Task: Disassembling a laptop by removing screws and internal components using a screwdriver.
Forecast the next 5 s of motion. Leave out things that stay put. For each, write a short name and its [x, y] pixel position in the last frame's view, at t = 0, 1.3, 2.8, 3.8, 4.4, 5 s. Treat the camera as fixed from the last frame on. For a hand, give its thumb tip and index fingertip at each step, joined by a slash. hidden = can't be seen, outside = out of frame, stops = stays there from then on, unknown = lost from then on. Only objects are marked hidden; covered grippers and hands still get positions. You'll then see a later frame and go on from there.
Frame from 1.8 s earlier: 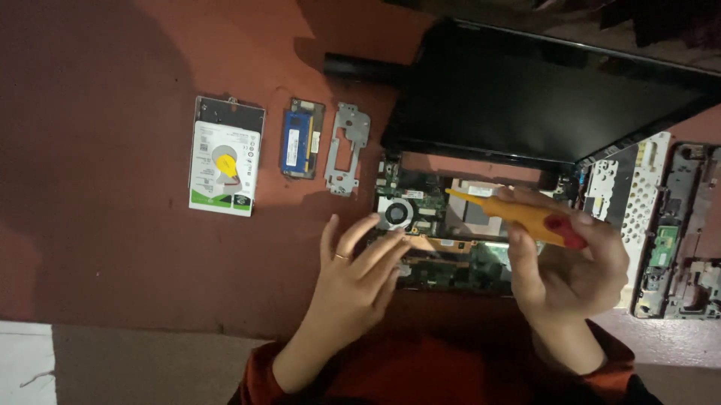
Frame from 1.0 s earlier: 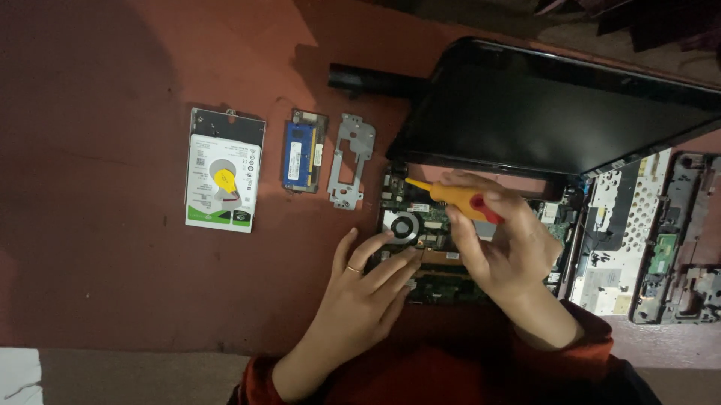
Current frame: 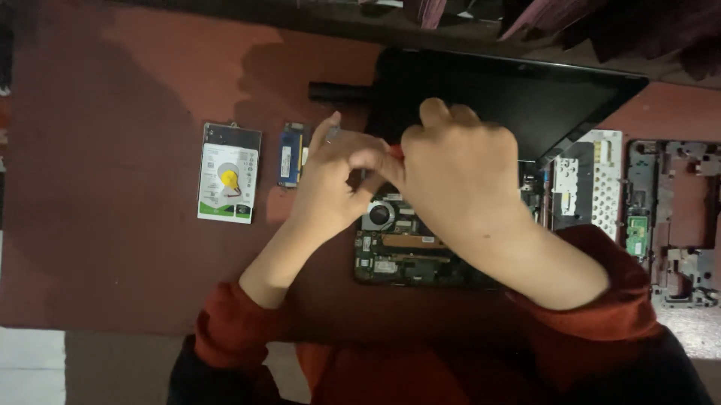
yellow screwdriver with red cap: [395, 152] hidden [432, 219] [388, 302] [371, 318] [385, 344]
left hand: [386, 167]/[388, 158] [373, 165]/[367, 182] [448, 224]/[446, 201] [409, 307]/[396, 282] [393, 324]/[382, 300] [412, 354]/[399, 323]
right hand: [350, 156]/[431, 169] [414, 170]/[396, 169] [602, 278]/[597, 279] [500, 296]/[492, 289] [489, 303]/[515, 289] [501, 305]/[523, 292]

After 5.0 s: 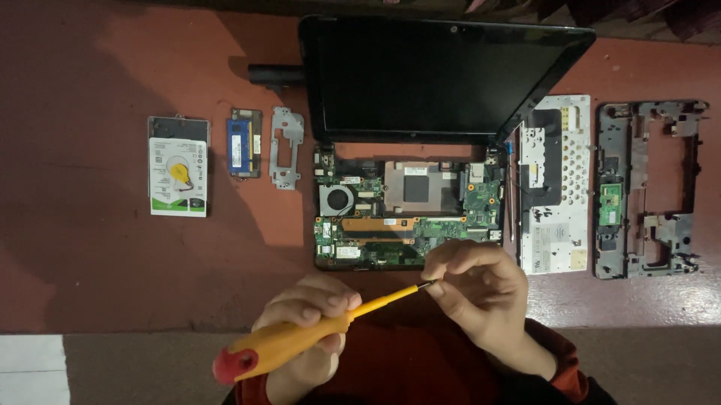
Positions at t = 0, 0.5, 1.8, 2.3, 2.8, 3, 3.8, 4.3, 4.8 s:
yellow screwdriver with red cap: [302, 335] [299, 341] [419, 202] [390, 197] [385, 209] [385, 198] [391, 195] [395, 192] [404, 181]
left hand: [333, 344]/[316, 314] [331, 341]/[312, 319] [370, 213]/[366, 188] [368, 215]/[366, 192] [377, 223]/[372, 186] [393, 195]/[385, 198] [392, 199]/[395, 203] [397, 200]/[397, 192] [403, 206]/[404, 175]
right hand: [433, 288]/[451, 273] [422, 285]/[444, 259] [427, 225]/[442, 194] [397, 223]/[395, 203] [353, 207]/[401, 193] [334, 201]/[412, 196] [406, 230]/[344, 185] [391, 236]/[364, 154] [376, 186]/[430, 197]

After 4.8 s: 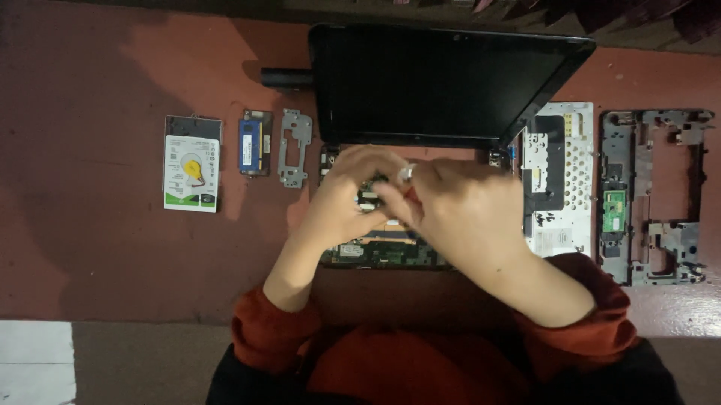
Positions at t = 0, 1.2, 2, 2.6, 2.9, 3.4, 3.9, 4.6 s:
yellow screwdriver with red cap: [406, 180] [388, 229] [289, 227] [285, 285] [291, 296] [310, 320] [313, 293] [290, 295]
tiny dark screw: hidden hidden hidden [420, 248] [430, 252] [437, 262] [430, 277] hidden
left hand: [405, 205]/[406, 174] [411, 233]/[417, 225] [312, 235]/[310, 213] [309, 284]/[305, 264] [319, 297]/[312, 274] [335, 320]/[320, 297] [329, 296]/[326, 283] [318, 284]/[292, 277]
right hand: [378, 183]/[430, 195] [572, 258]/[573, 249] [550, 258]/[544, 249] [440, 243]/[451, 234] [441, 253]/[452, 246] [445, 264]/[458, 255] [443, 280]/[462, 272] [429, 249]/[462, 196]

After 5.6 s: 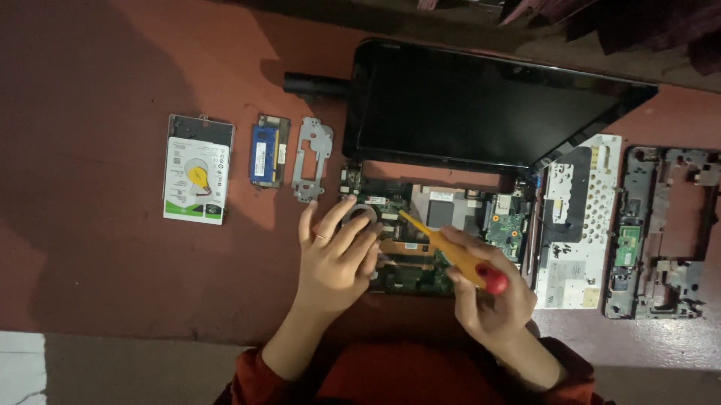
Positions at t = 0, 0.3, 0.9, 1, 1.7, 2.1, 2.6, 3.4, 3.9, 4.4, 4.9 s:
yellow screwdriver with red cap: [457, 256] [440, 239] [404, 220] [392, 248] [435, 278] [448, 275] [435, 259] [433, 254] [541, 267] [648, 279] [588, 302]
left hand: [374, 239]/[380, 229] [374, 241]/[376, 231] [374, 239]/[379, 229] [369, 240]/[379, 225] [395, 209]/[411, 192] [411, 223]/[406, 203] [388, 215]/[399, 202] [395, 204]/[399, 202] [415, 239]/[420, 191] [401, 213]/[397, 190] [402, 207]/[400, 197]
right hand: [455, 268]/[467, 249] [442, 258]/[458, 234] [408, 225]/[400, 188] [433, 233]/[392, 192] [423, 234]/[385, 200] [378, 249]/[427, 165] [376, 219]/[440, 219] [363, 232]/[441, 208] [415, 228]/[365, 204] [531, 223]/[575, 247] [522, 267]/[536, 277]

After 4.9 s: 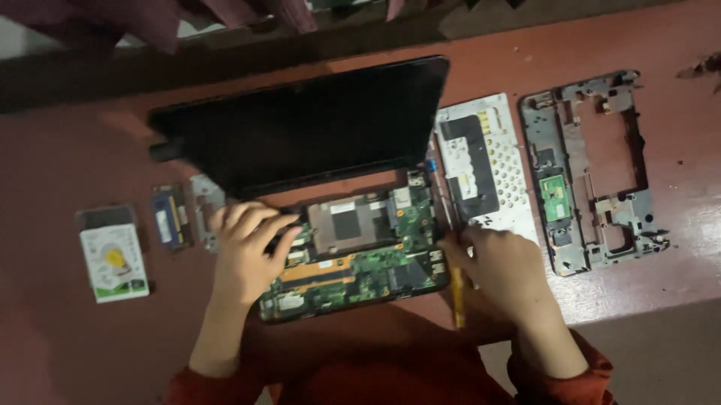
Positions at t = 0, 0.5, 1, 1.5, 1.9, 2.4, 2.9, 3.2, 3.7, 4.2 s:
yellow screwdriver with red cap: [456, 281] [468, 217] stops
left hand: [297, 230]/[292, 221] [358, 215]/[355, 205] [410, 219]/[415, 206] [422, 217]/[410, 212] [416, 224]/[406, 217] [420, 225]/[415, 191] [398, 195]/[416, 194] [397, 189]/[420, 187] [403, 187]/[411, 186] [411, 187]/[405, 190]
right hand: [443, 251]/[468, 255] [459, 210]/[464, 205] [424, 246]/[430, 247] [434, 248]/[438, 251] [435, 250]/[438, 257] [432, 241]/[449, 220] [418, 223]/[427, 218] [427, 221]/[436, 206] [438, 238]/[436, 227] [425, 249]/[419, 224]

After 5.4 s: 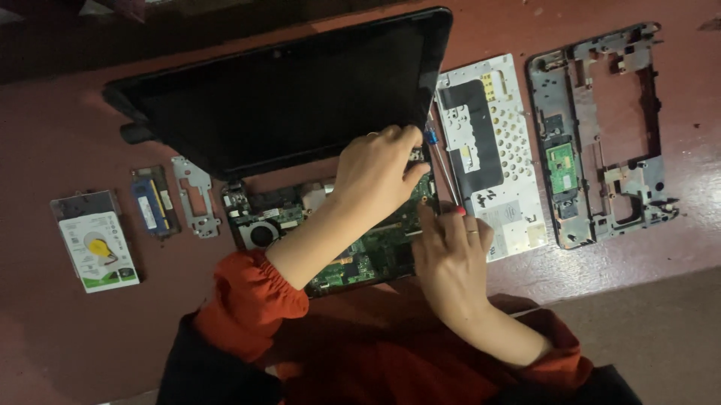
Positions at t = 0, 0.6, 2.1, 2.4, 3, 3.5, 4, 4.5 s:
left hand: [423, 172]/[416, 146] [413, 163]/[409, 148] [410, 159]/[405, 159] [409, 161]/[405, 159] [374, 183]/[406, 171] [402, 217]/[406, 212] [419, 221]/[421, 208] [415, 205]/[418, 195]
right hand: [425, 231]/[422, 209] [431, 225]/[421, 196] [419, 231]/[419, 199] [423, 226]/[417, 196] [432, 225]/[432, 206] [456, 241]/[458, 228] [438, 228]/[442, 217] [423, 231]/[428, 223]

